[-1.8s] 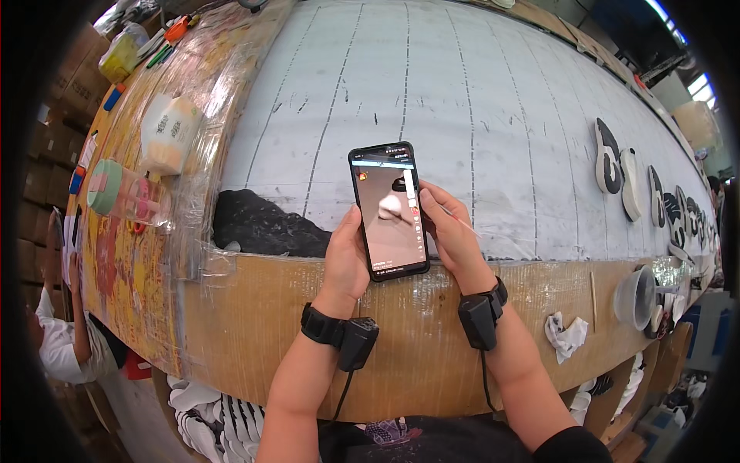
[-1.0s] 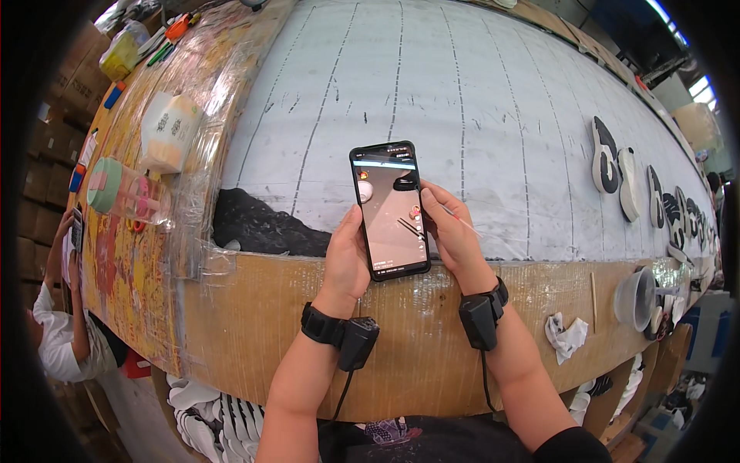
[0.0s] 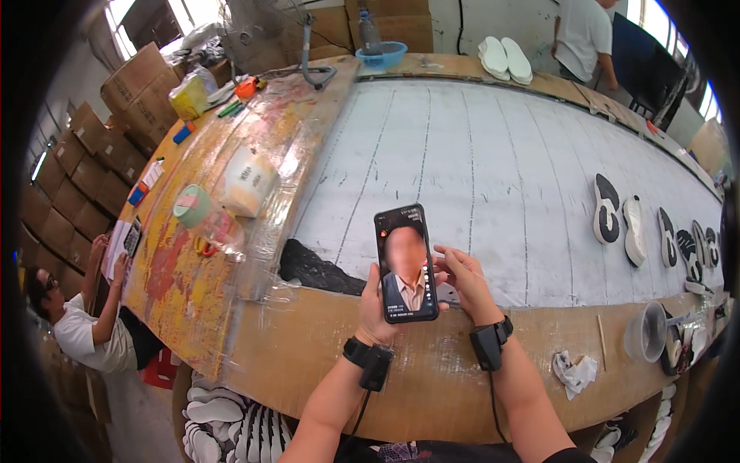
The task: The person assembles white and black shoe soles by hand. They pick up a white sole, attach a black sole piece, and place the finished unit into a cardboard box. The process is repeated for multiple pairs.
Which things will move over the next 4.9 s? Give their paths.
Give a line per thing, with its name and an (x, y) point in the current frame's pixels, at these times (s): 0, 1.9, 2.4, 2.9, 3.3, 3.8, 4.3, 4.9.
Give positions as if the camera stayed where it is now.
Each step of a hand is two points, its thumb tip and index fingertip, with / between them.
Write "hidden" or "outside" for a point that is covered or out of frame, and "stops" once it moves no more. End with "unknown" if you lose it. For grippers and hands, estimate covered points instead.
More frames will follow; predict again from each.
black smartphone: (406, 264) (256, 292) stops
left hand: (372, 261)/(424, 256) (363, 272)/(363, 265) (372, 291)/(367, 277) (370, 291)/(368, 279) stops
right hand: (450, 251)/(436, 248) (422, 257)/(425, 263) (429, 251)/(433, 254) (428, 256)/(432, 260) (432, 262)/(434, 269) (427, 264)/(431, 268) stops

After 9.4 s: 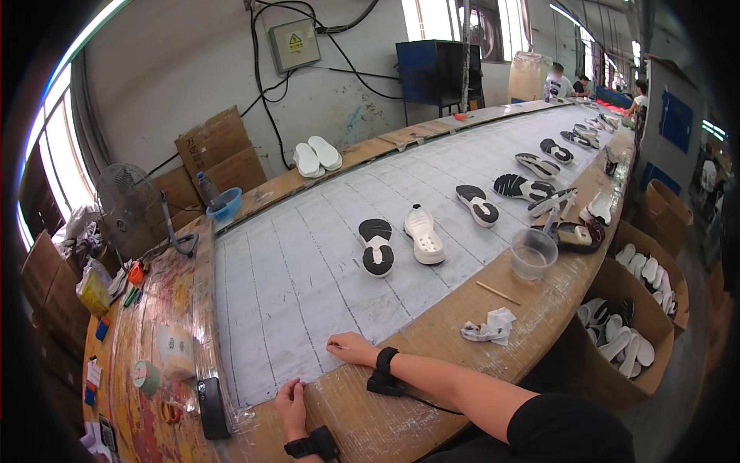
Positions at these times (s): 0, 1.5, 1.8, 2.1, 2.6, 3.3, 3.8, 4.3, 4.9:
white and black shoe sole: (376, 248) (376, 248) (376, 248) (376, 248) (376, 248) (349, 243) (358, 246) (276, 384) (311, 358)
left hand: (298, 385)/(298, 380) (298, 385)/(299, 380) (299, 385)/(299, 380) (298, 386)/(299, 381) (300, 386)/(300, 381) (302, 392)/(303, 389) (305, 392)/(304, 388) (264, 358)/(255, 345) (287, 349)/(290, 333)
right hand: (329, 348)/(330, 346) (330, 348)/(331, 347) (330, 347)/(331, 346) (329, 348)/(331, 347) (331, 343)/(334, 345) (353, 286)/(364, 258) (377, 268)/(382, 249) (379, 363)/(364, 346) (399, 367)/(380, 358)

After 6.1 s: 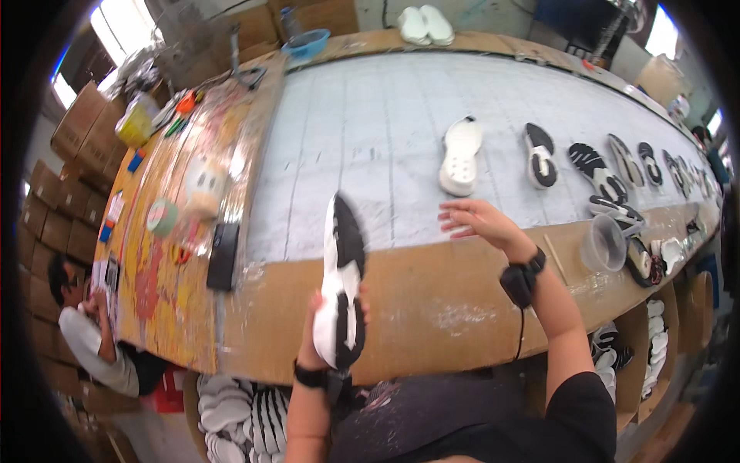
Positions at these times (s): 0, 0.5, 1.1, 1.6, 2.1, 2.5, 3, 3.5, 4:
white and black shoe sole: (342, 284) (356, 300) (367, 318) stops
white and black shoe sole: (460, 156) (396, 180) (371, 281) (319, 309) (356, 288) (360, 285) (361, 319) stops
white and black shoe sole: (540, 155) (540, 155) (540, 155) (540, 155) (540, 155) (522, 149) (386, 242) (370, 252) (332, 290)
thin pen with blue tip: hidden hidden hidden (411, 326) (480, 246) hidden hidden hidden (412, 338)
left hand: (321, 295)/(355, 282) (335, 298)/(322, 270) (313, 228)/(325, 203) (325, 276)/(344, 254) (335, 284)/(358, 279) (335, 302)/(315, 271) (301, 202)/(298, 189) (339, 241)/(324, 205) (315, 264)/(365, 262)
right hand: (451, 209)/(443, 202) (412, 195)/(407, 193) (429, 281)/(411, 264) (391, 350)/(368, 287) (454, 228)/(442, 220) (498, 175)/(522, 160) (459, 240)/(433, 233) (424, 268)/(405, 269) (384, 336)/(367, 303)

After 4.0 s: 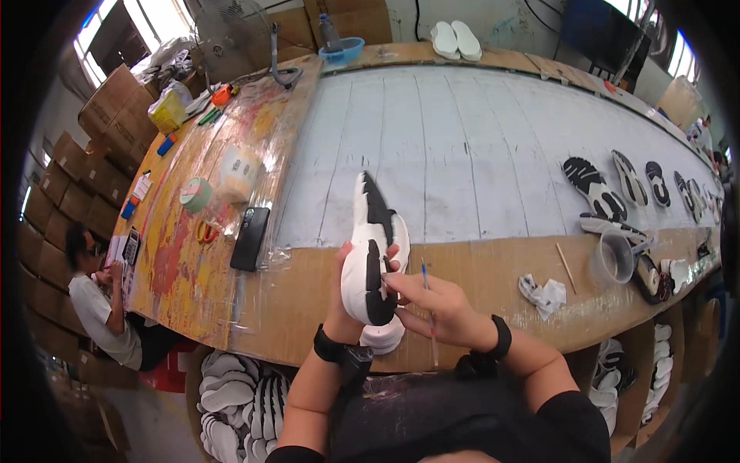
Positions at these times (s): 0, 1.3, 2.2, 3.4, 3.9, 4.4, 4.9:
white and black shoe sole: (370, 251) (386, 269) (382, 288) stops
white and black shoe sole: (613, 229) (540, 133) (405, 242) (388, 206) (354, 237) (397, 263) (395, 258)
white and black shoe sole: (594, 190) (594, 190) (594, 190) (594, 190) (594, 190) (594, 190) (561, 188)
left hand: (348, 243)/(393, 247) (359, 278)/(354, 246) (333, 190)/(348, 194) (382, 222)/(374, 191) (320, 222)/(366, 221) (356, 269)/(359, 251) (341, 283)/(343, 260)
right hand: (404, 313)/(394, 276) (545, 160)/(546, 131) (464, 244)/(459, 228) (436, 252)/(421, 234) (396, 321)/(388, 267) (448, 254)/(437, 243) (559, 219)/(570, 191)

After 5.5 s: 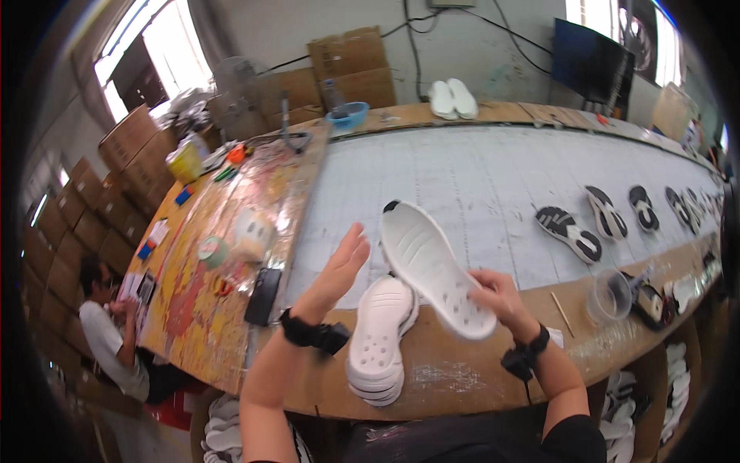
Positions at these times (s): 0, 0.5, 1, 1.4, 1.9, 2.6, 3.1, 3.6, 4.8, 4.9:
white and black shoe sole: (380, 354) (380, 354) (380, 354) (380, 354) (380, 354) (380, 354) (380, 354) (380, 354) (367, 367) (372, 367)
white and black shoe sole: (380, 343) (380, 343) (380, 343) (380, 343) (380, 343) (380, 343) (380, 343) (380, 343) (340, 374) (345, 374)
white and black shoe sole: (380, 325) (380, 325) (380, 325) (380, 325) (380, 325) (380, 325) (380, 325) (380, 325) (290, 373) (294, 373)
white and black shoe sole: (436, 270) (415, 279) (404, 285) (403, 290) (408, 302) (403, 265) (313, 310) (393, 322) (289, 381) (292, 381)
thin pen with blue tip: hidden hidden hidden (485, 314) (489, 341) (459, 355) (428, 367) (428, 369) hidden hidden
left hand: (361, 242)/(359, 227) (357, 233)/(394, 226) (368, 272)/(375, 252) (357, 260)/(357, 241) (356, 253)/(355, 251) (390, 293)/(402, 278) (306, 292)/(338, 312) (371, 319)/(383, 308) (309, 400)/(324, 392) (309, 399)/(325, 392)
right hand: (471, 293)/(460, 279) (457, 305)/(437, 298) (453, 306)/(434, 296) (460, 319)/(447, 295) (458, 332)/(452, 308) (439, 293)/(430, 263) (388, 366)/(369, 325) (410, 361)/(411, 337) (386, 370)/(380, 351) (395, 370)/(389, 351)

